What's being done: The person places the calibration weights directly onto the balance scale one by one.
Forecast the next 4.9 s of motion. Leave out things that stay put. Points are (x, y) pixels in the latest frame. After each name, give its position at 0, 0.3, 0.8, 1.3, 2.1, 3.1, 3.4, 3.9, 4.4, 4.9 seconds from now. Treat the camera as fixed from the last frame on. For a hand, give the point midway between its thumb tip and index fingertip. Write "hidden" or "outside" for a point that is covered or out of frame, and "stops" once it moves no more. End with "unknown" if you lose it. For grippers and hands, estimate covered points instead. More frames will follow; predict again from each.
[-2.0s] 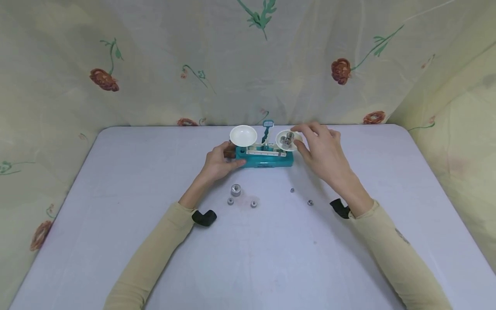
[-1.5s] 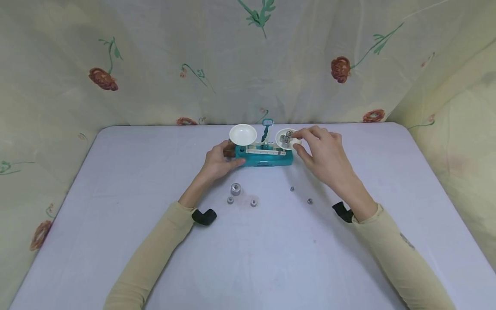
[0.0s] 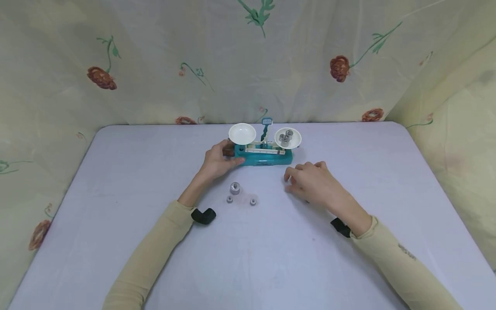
right hand: (290, 183) (290, 185) (291, 185) (291, 185) (288, 172) (294, 150) (294, 145) stops

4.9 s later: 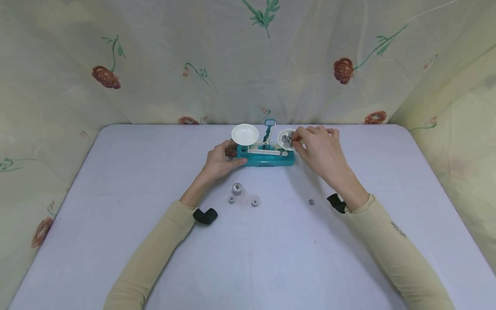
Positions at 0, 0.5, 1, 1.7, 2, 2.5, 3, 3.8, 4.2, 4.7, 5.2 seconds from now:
left hand: (249, 152) (249, 152) (248, 152) (248, 152) (247, 153) (244, 153) (246, 161) (251, 174) (252, 179) (249, 185) (248, 188)

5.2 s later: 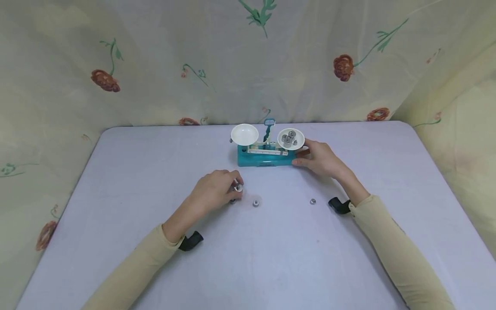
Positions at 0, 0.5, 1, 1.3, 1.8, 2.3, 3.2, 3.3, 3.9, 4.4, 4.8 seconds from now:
large silver calibration weight: (238, 189) (240, 188) (241, 188) (240, 185) (239, 181) (236, 173) (237, 159) (236, 157) (239, 144) (242, 136) (242, 131)
left hand: (248, 189) (249, 189) (249, 188) (248, 186) (247, 181) (245, 174) (244, 160) (245, 158) (247, 148) (250, 140) (251, 134)

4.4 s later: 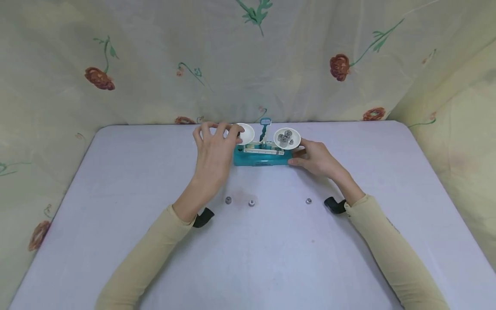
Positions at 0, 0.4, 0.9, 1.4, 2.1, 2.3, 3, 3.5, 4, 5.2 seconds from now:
left hand: (246, 139) (247, 133) (248, 132) (249, 130) (250, 131) (250, 131) (251, 136) (257, 146) (262, 156) (266, 177)

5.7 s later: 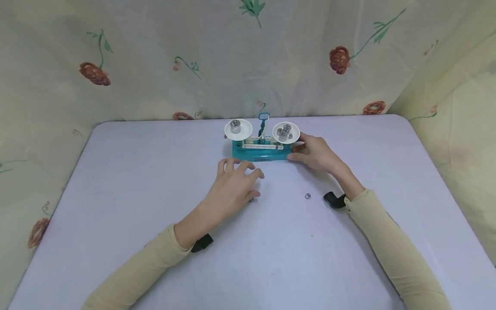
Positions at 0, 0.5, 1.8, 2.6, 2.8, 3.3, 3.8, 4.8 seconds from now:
small silver calibration weight: hidden hidden hidden hidden hidden hidden (249, 161) (238, 141)
left hand: (266, 184) (264, 192) (257, 182) (256, 181) (256, 179) (256, 174) (254, 160) (247, 143)

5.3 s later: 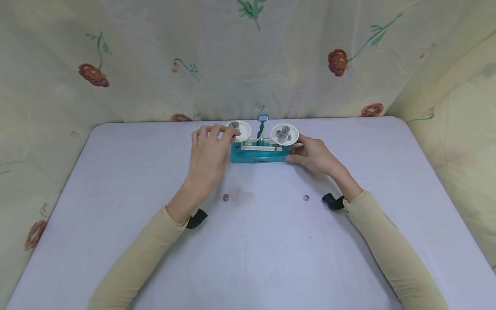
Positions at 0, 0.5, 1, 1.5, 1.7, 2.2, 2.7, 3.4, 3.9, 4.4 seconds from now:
left hand: (242, 139) (243, 136) (243, 136) (244, 135) (244, 136) (243, 138) (242, 145) (244, 157) (244, 165) (245, 170)

